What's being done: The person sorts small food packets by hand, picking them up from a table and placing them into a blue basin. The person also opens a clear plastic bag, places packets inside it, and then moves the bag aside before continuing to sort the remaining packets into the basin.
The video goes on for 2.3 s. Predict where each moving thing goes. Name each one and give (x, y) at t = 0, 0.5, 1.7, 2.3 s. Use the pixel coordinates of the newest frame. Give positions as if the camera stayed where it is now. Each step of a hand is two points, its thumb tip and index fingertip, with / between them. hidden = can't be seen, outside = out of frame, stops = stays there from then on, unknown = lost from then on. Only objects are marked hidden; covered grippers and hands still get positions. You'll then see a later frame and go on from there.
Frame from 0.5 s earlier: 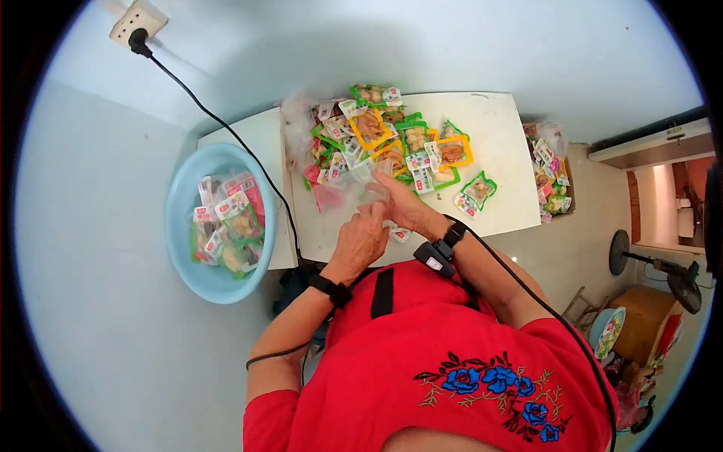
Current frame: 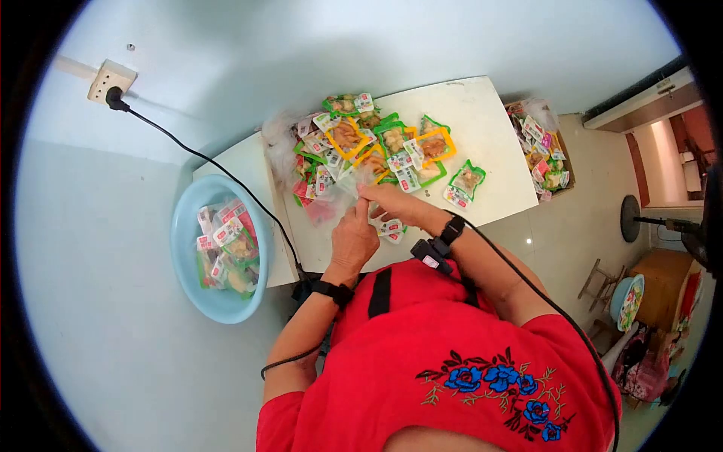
green and white food packet: (464, 184) hidden (461, 179) (464, 160)
left hand: (367, 224)/(366, 198) (354, 220)/(356, 212) (324, 235)/(311, 202) (359, 235)/(340, 202)
right hand: (359, 188)/(359, 205) outside (469, 182)/(475, 184) (462, 182)/(464, 152)

